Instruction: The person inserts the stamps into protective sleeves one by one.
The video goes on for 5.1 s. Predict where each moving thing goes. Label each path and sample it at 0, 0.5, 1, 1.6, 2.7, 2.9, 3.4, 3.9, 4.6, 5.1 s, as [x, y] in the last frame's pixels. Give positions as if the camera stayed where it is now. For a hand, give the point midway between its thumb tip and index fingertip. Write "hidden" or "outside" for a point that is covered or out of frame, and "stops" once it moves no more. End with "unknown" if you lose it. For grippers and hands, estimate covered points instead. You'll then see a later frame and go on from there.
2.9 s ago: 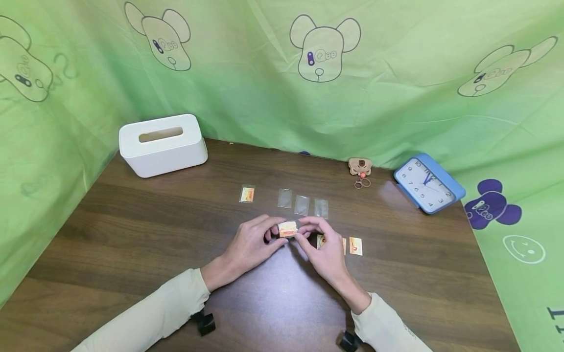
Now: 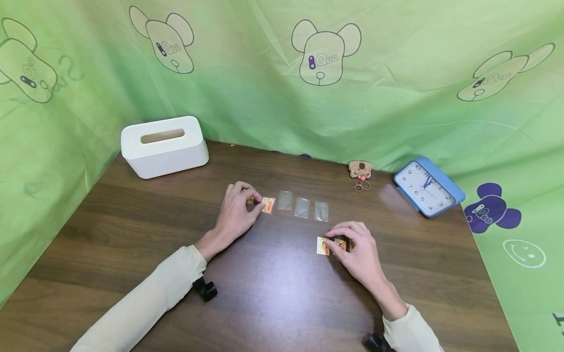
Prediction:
left hand: [266, 204] [266, 200] [265, 199] [267, 200] [279, 199] [282, 199] [295, 198] [294, 202] [298, 203] [290, 210]

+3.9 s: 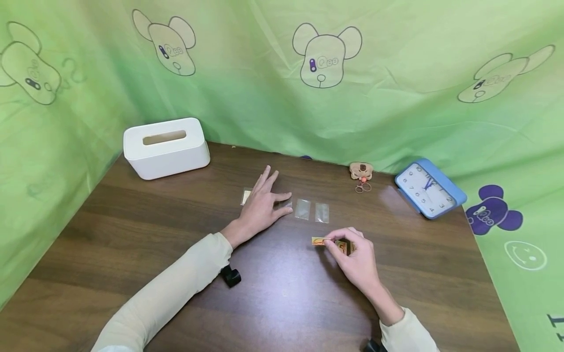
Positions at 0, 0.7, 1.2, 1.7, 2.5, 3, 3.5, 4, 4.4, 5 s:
yellow-orange postage stamp: [319, 241] [318, 240] [319, 241] [317, 242] [312, 239] [310, 233] [309, 230] [306, 231] stops
clear plastic sleeve: [286, 203] [287, 202] [283, 204] [279, 206] [283, 215] [287, 224] [292, 230] stops
left hand: [295, 204] [299, 205] [291, 212] [285, 211] [286, 224] [289, 230] [292, 236] stops
right hand: [329, 242] [329, 242] [329, 242] [328, 242] [324, 240] [322, 236] [321, 232] [318, 233] stops

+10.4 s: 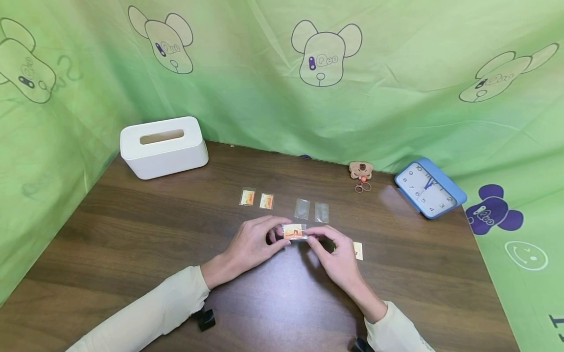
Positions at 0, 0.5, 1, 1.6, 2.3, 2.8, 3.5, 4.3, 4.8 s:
yellow-orange postage stamp: [293, 232] [293, 231] [295, 232] [295, 243] [295, 246] [292, 243] [284, 222] [286, 213] [285, 210]
clear plastic sleeve: [293, 232] [295, 231] [296, 231] [296, 242] [296, 244] [293, 242] [285, 221] [286, 211] [286, 208]
left hand: [295, 235] [294, 235] [296, 238] [295, 236] [297, 240] [294, 237] [285, 219] [284, 208] [284, 205]
right hand: [309, 238] [314, 234] [312, 233] [310, 236] [307, 236] [313, 236] [328, 236] [340, 240] [345, 245]

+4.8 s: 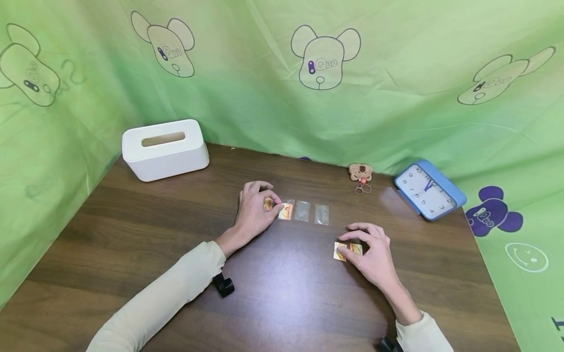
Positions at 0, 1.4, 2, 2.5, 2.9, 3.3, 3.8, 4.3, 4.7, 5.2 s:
yellow-orange postage stamp: [340, 251] [341, 249] [340, 251] [339, 248] [338, 247] [335, 248] [329, 250] stops
left hand: [285, 206] [285, 202] [285, 202] [286, 202] [293, 203] [300, 207] [307, 208] stops

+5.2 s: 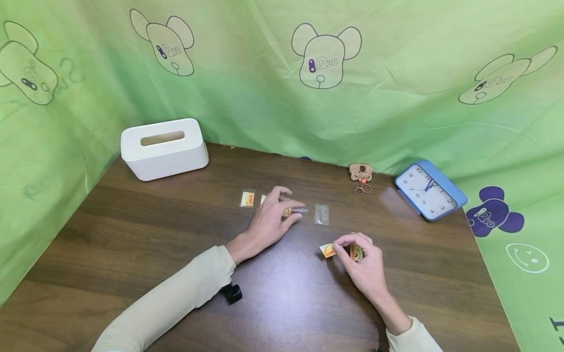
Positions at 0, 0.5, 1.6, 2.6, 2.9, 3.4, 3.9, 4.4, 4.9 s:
yellow-orange postage stamp: [328, 250] [327, 249] [319, 244] [316, 232] [314, 231] [312, 234] stops
clear plastic sleeve: [300, 210] [300, 220] [298, 229] [298, 233] stops
left hand: [307, 212] [305, 222] [299, 235] stops
right hand: [339, 247] [339, 246] [332, 244] [329, 235] [328, 234] [325, 237] stops

